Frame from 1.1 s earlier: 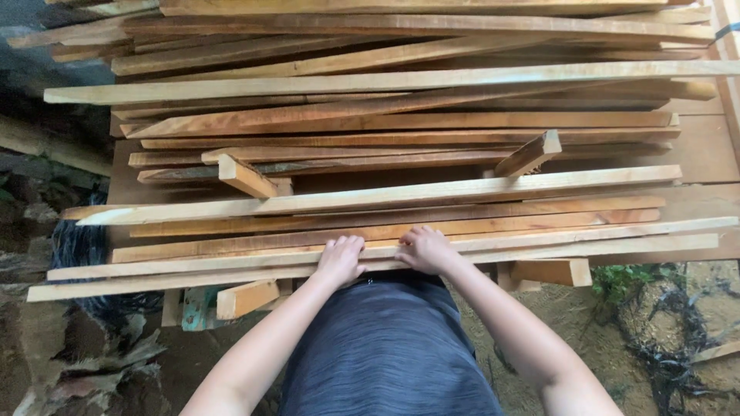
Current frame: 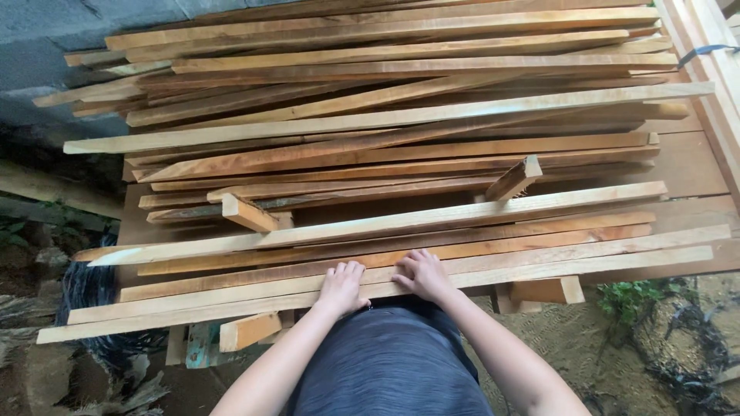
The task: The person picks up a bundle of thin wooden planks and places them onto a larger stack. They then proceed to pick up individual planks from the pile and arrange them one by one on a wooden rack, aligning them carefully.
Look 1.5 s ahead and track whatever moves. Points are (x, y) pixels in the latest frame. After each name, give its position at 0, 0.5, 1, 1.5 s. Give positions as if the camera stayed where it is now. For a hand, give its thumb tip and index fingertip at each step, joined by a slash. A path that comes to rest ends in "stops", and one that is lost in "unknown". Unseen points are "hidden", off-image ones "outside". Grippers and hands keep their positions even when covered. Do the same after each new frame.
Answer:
left hand: (366, 303)/(362, 271) (368, 297)/(360, 272) (382, 244)/(379, 247) (336, 149)/(331, 133)
right hand: (395, 279)/(398, 266) (395, 278)/(399, 268) (399, 212)/(399, 206) (425, 137)/(426, 117)

